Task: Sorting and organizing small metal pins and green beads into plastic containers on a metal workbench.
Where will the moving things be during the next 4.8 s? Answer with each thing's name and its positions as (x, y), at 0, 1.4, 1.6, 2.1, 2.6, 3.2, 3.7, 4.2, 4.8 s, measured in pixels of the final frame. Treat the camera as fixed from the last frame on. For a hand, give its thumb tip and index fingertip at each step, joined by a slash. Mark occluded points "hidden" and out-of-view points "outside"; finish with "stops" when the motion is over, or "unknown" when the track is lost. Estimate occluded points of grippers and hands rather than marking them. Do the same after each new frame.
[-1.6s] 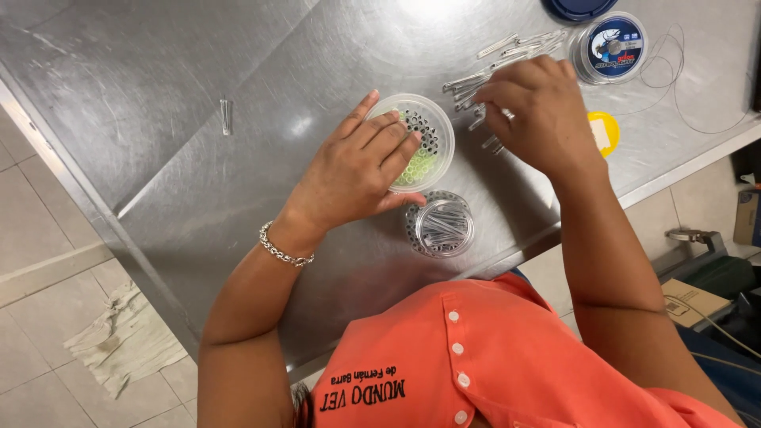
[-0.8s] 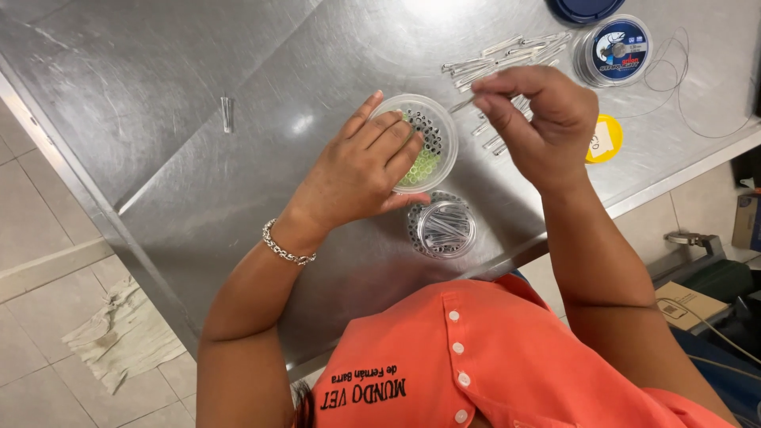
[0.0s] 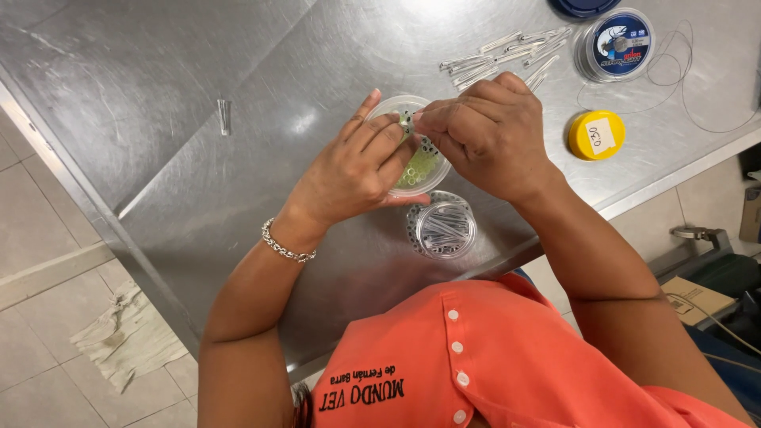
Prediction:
small metal pin: hidden hidden hidden hidden hidden (502, 66) (494, 95) (430, 117) (420, 124)
left hand: (440, 206)/(413, 139) (440, 199)/(408, 146) (439, 202)/(408, 145) (440, 202)/(416, 139) (438, 188)/(420, 139) (442, 189)/(433, 139) (438, 192)/(416, 153) (439, 204)/(378, 133) (428, 188)/(397, 134)
right hand: (422, 111)/(427, 121) (426, 108)/(417, 126) (423, 124)/(409, 126) (496, 89)/(454, 73) (479, 76)/(472, 77) (519, 49)/(521, 44) (500, 97)/(495, 87) (442, 117)/(434, 106) (425, 122)/(430, 118)

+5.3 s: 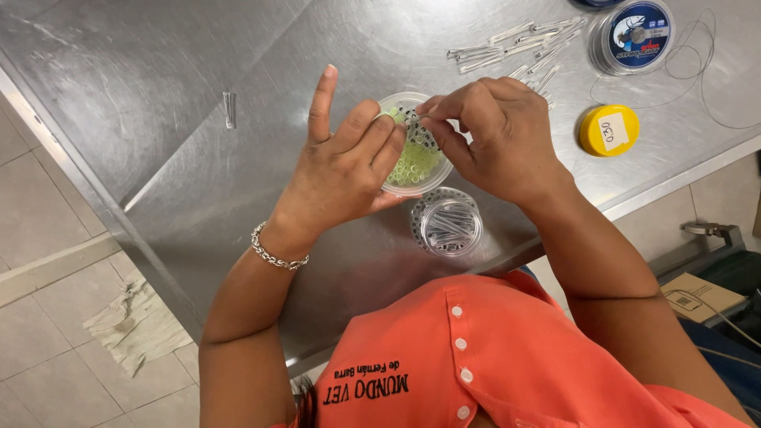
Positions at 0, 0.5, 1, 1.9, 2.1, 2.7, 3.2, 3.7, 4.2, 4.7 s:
left hand: (433, 184)/(395, 125) (420, 168)/(390, 131) (425, 179)/(388, 131) (422, 177)/(395, 131) (430, 184)/(403, 131) (415, 175)/(402, 130) (412, 171)/(403, 137) (410, 177)/(403, 137) (412, 189)/(407, 139) (410, 188)/(404, 140)
right hand: (427, 112)/(446, 112) (424, 110)/(437, 115) (421, 111)/(434, 114) (430, 110)/(449, 128) (430, 111)/(448, 122) (431, 108)/(440, 118) (438, 115)/(452, 121) (431, 119)/(420, 128) (496, 63)/(489, 52) (476, 62)/(468, 60)

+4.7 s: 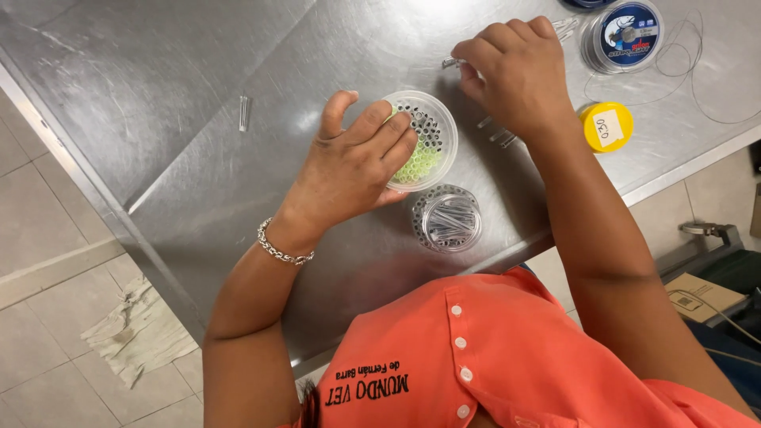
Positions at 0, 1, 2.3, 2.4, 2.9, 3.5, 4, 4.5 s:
small metal pin: (453, 63) (408, 124) hidden hidden hidden hidden hidden hidden
small metal pin: hidden hidden hidden hidden (473, 65) (428, 132) (425, 125) (410, 124)
right hand: (471, 61)/(463, 59) (429, 108)/(418, 121) (467, 60)/(459, 51) (465, 56)/(449, 54) (480, 72)/(477, 61) (441, 133)/(441, 129) (442, 121)/(442, 122) (423, 116)/(423, 122)

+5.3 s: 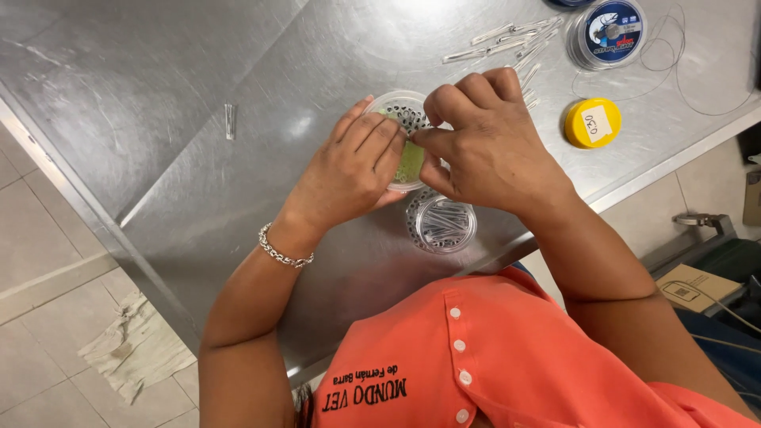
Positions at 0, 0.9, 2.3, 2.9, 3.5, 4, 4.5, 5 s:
small metal pin: hidden hidden (406, 119) (394, 115) (384, 114) hidden hidden hidden
left hand: (409, 191)/(399, 132) (404, 187)/(408, 131) (412, 185)/(386, 130) (399, 178)/(379, 137) (404, 171)/(380, 125) (396, 177)/(377, 128) (397, 184)/(385, 125) (398, 184)/(402, 124)
right hand: (427, 143)/(426, 144) (494, 22)/(493, 22) (421, 113)/(417, 106) (406, 97)/(409, 108) (394, 102)/(398, 110) (391, 96)/(392, 110) (508, 33)/(479, 30) (465, 53)/(456, 44)

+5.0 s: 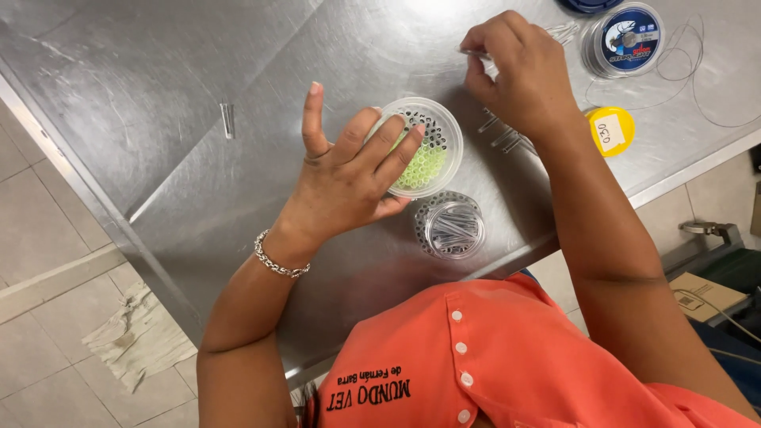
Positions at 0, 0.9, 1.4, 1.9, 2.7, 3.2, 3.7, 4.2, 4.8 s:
small metal pin: (478, 53) (464, 144) (451, 130) hidden hidden hidden hidden hidden hidden
left hand: (407, 189)/(414, 130) (425, 188)/(433, 137) (416, 186)/(391, 159) (408, 171)/(398, 140) (393, 172)/(404, 135) (414, 173)/(409, 126) (417, 172)/(404, 128) (404, 191)/(402, 129) (406, 189)/(399, 127)
right hand: (479, 59)/(471, 49) (472, 143)/(457, 130) (459, 126)/(454, 117) (439, 119)/(417, 119) (457, 101)/(432, 117) (428, 117)/(441, 116) (434, 108)/(424, 121) (425, 134)/(409, 127) (485, 86)/(446, 79)

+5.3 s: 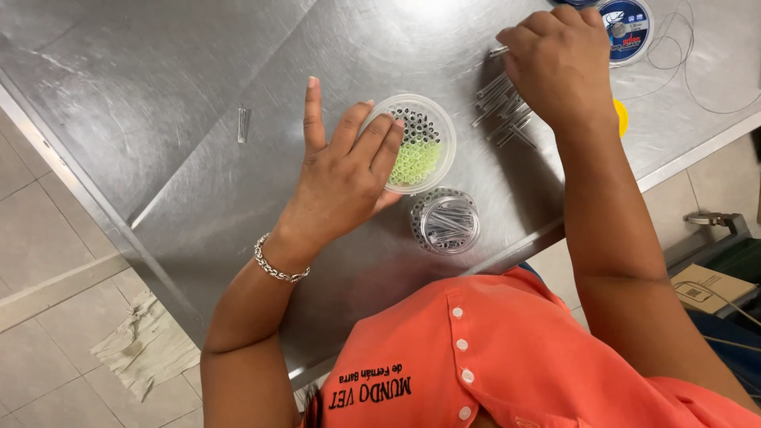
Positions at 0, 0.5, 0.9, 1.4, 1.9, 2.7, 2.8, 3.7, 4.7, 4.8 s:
clear plastic cup of green and metal tubes: (407, 144) (406, 145) (404, 145) (405, 141) (413, 129) (475, 128) (484, 131) (451, 139) (449, 145) (446, 145)
small metal pin: (498, 51) (468, 83) (422, 129) (432, 123) (426, 158) (496, 137) (492, 150) (444, 159) (442, 169) (438, 168)
small metal pin: hidden hidden hidden hidden hidden hidden hidden hidden (516, 53) (545, 41)
left hand: (403, 189)/(394, 127) (403, 185)/(397, 149) (398, 185)/(413, 145) (403, 148)/(414, 157) (392, 137)/(386, 164) (477, 166)/(458, 90) (486, 170)/(467, 87) (454, 196)/(441, 117) (428, 191)/(432, 142) (420, 188)/(424, 139)
right hand: (513, 49)/(505, 47) (464, 78)/(470, 54) (434, 127)/(428, 128) (438, 125)/(437, 125) (429, 164)/(425, 159) (518, 145)/(521, 149) (511, 152)/(515, 157) (483, 113)/(495, 85) (510, 66)/(505, 50) (526, 50)/(512, 43)

